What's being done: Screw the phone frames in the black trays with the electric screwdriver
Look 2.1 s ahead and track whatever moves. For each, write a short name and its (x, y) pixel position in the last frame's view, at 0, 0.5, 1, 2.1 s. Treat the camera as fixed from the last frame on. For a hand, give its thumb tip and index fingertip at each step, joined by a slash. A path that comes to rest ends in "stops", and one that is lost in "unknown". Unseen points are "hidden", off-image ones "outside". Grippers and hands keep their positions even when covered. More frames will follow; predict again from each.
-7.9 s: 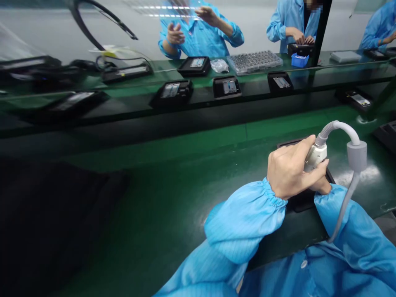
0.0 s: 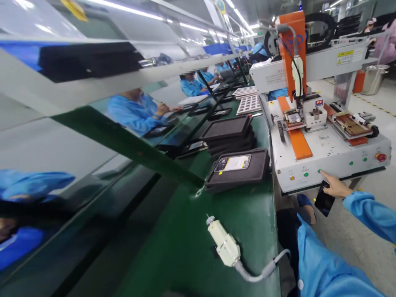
phone frame with white battery: (325, 198) (327, 199) hidden outside

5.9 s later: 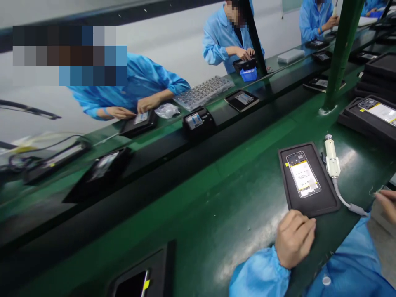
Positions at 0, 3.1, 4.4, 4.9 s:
left hand: (315, 230)/(320, 225) (277, 196)/(271, 183) unknown
right hand: (365, 199)/(366, 195) (292, 179)/(286, 172) unknown

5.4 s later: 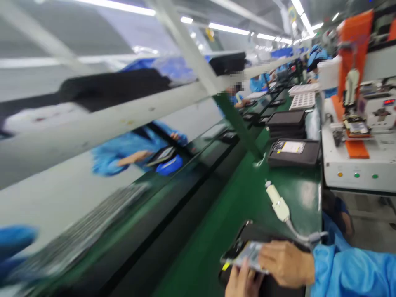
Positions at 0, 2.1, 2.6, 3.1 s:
phone frame with white battery: (357, 127) (353, 132) (357, 131) outside
phone frame with white battery: (249, 256) hidden hidden (256, 278)
right hand: (266, 271)/(259, 266) (346, 140)/(350, 140) (363, 133)/(359, 132) outside

